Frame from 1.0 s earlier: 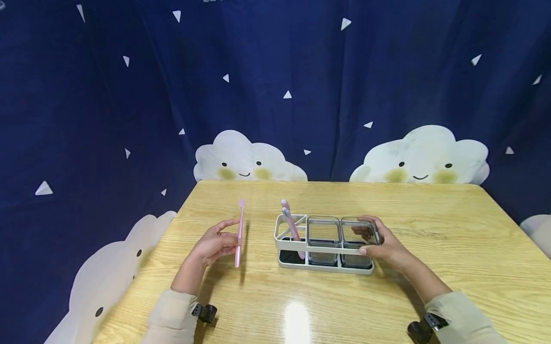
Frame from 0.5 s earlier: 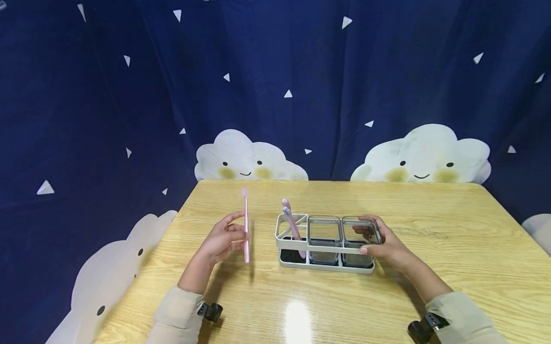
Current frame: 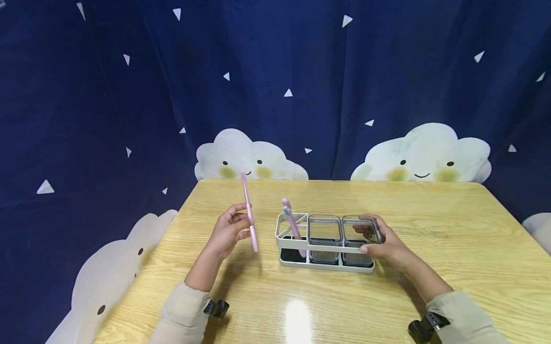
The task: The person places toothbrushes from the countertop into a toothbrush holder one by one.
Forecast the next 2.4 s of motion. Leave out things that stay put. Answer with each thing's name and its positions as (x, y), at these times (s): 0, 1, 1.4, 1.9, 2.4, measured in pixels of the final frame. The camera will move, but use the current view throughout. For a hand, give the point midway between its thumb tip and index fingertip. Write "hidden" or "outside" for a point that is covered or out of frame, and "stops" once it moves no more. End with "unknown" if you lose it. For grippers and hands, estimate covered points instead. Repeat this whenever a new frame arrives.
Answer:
pink toothbrush: (250, 212) (264, 202) (271, 206) (279, 211) (287, 218)
left hand: (254, 214) (271, 205) (274, 205) (284, 212) (290, 217)

